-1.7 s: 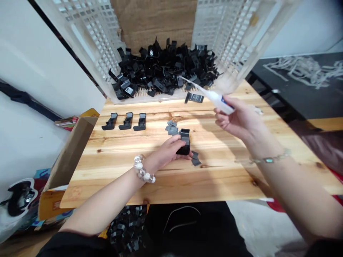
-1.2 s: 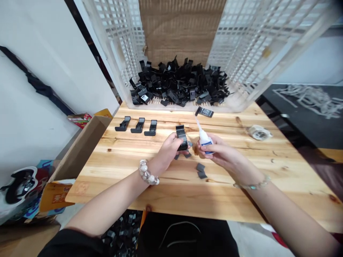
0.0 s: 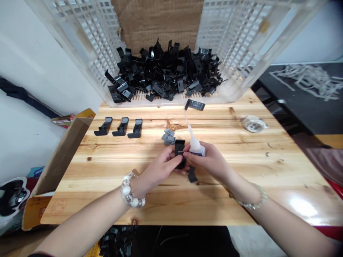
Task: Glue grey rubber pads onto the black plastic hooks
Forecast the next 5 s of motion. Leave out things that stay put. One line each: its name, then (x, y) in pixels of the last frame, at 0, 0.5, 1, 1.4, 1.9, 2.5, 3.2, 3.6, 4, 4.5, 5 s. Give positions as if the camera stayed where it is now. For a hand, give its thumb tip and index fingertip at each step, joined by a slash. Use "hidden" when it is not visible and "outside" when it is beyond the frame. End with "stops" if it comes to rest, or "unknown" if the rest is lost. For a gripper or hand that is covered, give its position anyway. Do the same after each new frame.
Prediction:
white glue bottle: (197, 148) (200, 147) (201, 146) (199, 147) (198, 148) (199, 145) (199, 145) (198, 145) (201, 144) (204, 139) (203, 142)
black plastic hook: (180, 153) (181, 154) (183, 157) (183, 159) (183, 159) (184, 159) (185, 159) (185, 159) (184, 158) (169, 144) (183, 154)
grey rubber pad: (180, 152) (182, 152) (184, 150) (183, 149) (183, 150) (184, 150) (185, 151) (185, 151) (184, 150) (170, 135) (184, 146)
left hand: (187, 155)/(186, 151) (188, 157)/(185, 153) (190, 161)/(187, 156) (191, 162)/(188, 157) (190, 162)/(188, 157) (190, 165)/(189, 158) (191, 166)/(189, 160) (190, 165)/(189, 159) (190, 161)/(188, 158) (169, 140)/(172, 143) (185, 151)/(189, 155)
right hand: (182, 154)/(186, 153) (185, 152)/(189, 151) (186, 149)/(190, 148) (185, 149)/(189, 149) (185, 149)/(189, 149) (185, 151)/(190, 146) (185, 151)/(191, 147) (185, 151)/(191, 147) (186, 149)/(192, 144) (190, 141)/(196, 139) (188, 147)/(193, 143)

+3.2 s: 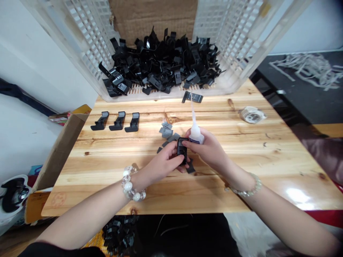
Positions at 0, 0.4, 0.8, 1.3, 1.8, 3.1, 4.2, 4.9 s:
white glue bottle: (196, 136) (195, 136) (198, 135) (201, 130) (200, 132) (195, 142) (201, 126) (224, 112)
black plastic hook: (182, 151) (182, 150) (181, 149) (166, 136) (180, 145) (179, 155) (172, 151) (170, 150)
grey rubber pad: (182, 143) (182, 142) (181, 142) (167, 126) (180, 137) (180, 143) (173, 139) (172, 140)
left hand: (188, 157)/(186, 151) (187, 156)/(186, 150) (187, 152)/(186, 149) (165, 132)/(169, 136) (182, 142)/(186, 146) (179, 143)/(179, 140) (175, 137)/(175, 136) (174, 139)/(177, 137)
right hand: (182, 142)/(188, 138) (182, 142)/(188, 138) (183, 140)/(189, 135) (187, 133)/(193, 131) (185, 138)/(190, 134) (182, 144)/(186, 140) (195, 124)/(193, 127) (217, 109)/(223, 110)

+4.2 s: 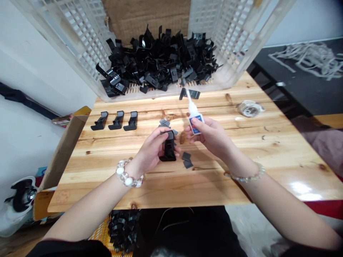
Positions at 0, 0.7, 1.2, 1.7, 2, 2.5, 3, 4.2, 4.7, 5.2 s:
white glue bottle: (196, 121) (218, 106) (228, 101) (237, 107) (233, 111) (230, 114) (230, 116) (233, 119) (240, 110) (240, 110)
black plastic hook: (169, 147) (168, 146) (170, 149) (170, 148) (171, 150) (171, 149) (171, 149) (171, 150) (170, 153) (170, 157)
grey rubber pad: (170, 135) (169, 137) (173, 140) (174, 139) hidden hidden hidden hidden (174, 145) (175, 147)
left hand: (171, 133)/(172, 133) (170, 135)/(174, 133) (174, 137)/(179, 137) (174, 140)/(179, 136) (175, 142)/(179, 138) (174, 142)/(174, 138) (172, 142)/(173, 137) (174, 142)/(173, 138) (173, 143)/(173, 138) (173, 145)/(172, 140)
right hand: (190, 119)/(189, 123) (211, 104)/(217, 104) (227, 94)/(230, 105) (226, 101)/(234, 107) (220, 107)/(227, 111) (215, 110)/(224, 113) (216, 115)/(224, 113) (216, 117)/(224, 115) (227, 109)/(235, 109) (229, 106)/(236, 108)

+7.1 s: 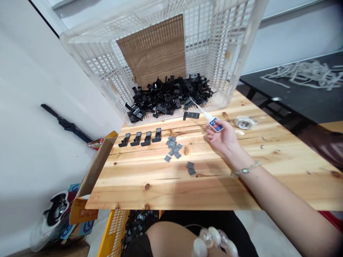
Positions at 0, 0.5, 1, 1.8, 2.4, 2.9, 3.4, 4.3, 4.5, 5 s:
white glue bottle: (214, 124) (207, 129) (224, 118) (193, 140) (190, 157) (197, 140) (194, 145) (192, 142) stops
black plastic hook: (191, 116) (191, 116) (191, 116) (165, 120) (156, 133) (168, 146) (173, 152) (171, 152) (171, 151) (178, 152)
grey rubber pad: (190, 165) (190, 165) (190, 165) (190, 165) hidden hidden (184, 152) (182, 151) (182, 151) (179, 152)
right hand: (213, 122)/(212, 122) (205, 130)/(206, 128) (210, 125)/(217, 125) (185, 150)/(187, 146) (193, 167)/(190, 162) (187, 153)/(188, 148) (182, 154)/(185, 150) (181, 151)/(179, 147) (181, 152)/(179, 148) (180, 151)/(183, 151)

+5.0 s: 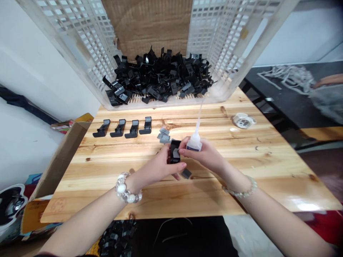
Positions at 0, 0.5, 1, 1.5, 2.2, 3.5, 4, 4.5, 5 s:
white glue bottle: (195, 143) (190, 146) (202, 130) (225, 121) (228, 125) (231, 124) (230, 125) (231, 119) (199, 134)
black plastic hook: (174, 151) (174, 153) (165, 144) (171, 150) (175, 156) (176, 157) (176, 158) (176, 155) (174, 150)
grey rubber pad: (176, 153) (174, 152) (165, 140) (172, 144) (178, 153) (178, 153) (178, 153) (177, 150) (174, 147)
left hand: (188, 163)/(179, 152) (182, 155)/(180, 150) (170, 143)/(170, 142) (177, 150)/(176, 149) (181, 157)/(180, 156) (182, 157)/(180, 157) (183, 157)/(180, 158) (181, 154)/(179, 155) (179, 151)/(176, 152)
right hand: (179, 152)/(182, 152) (177, 152)/(180, 151) (202, 122)/(200, 131) (223, 113)/(230, 121) (218, 124)/(227, 121) (220, 123)/(229, 119) (216, 124)/(226, 122) (226, 114)/(232, 117) (192, 140)/(197, 132)

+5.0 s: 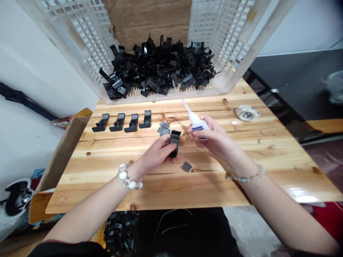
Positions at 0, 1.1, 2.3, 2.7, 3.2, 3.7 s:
white glue bottle: (199, 126) (193, 133) (193, 133) (191, 137) (198, 131) (198, 131)
black plastic hook: (174, 143) (176, 146) (177, 146) (174, 151) (170, 150) (169, 150)
right hand: (192, 133)/(197, 124) (182, 137)/(184, 138) (182, 138)/(187, 138) (179, 142)/(183, 141) (184, 133)/(190, 134) (184, 134)/(191, 133)

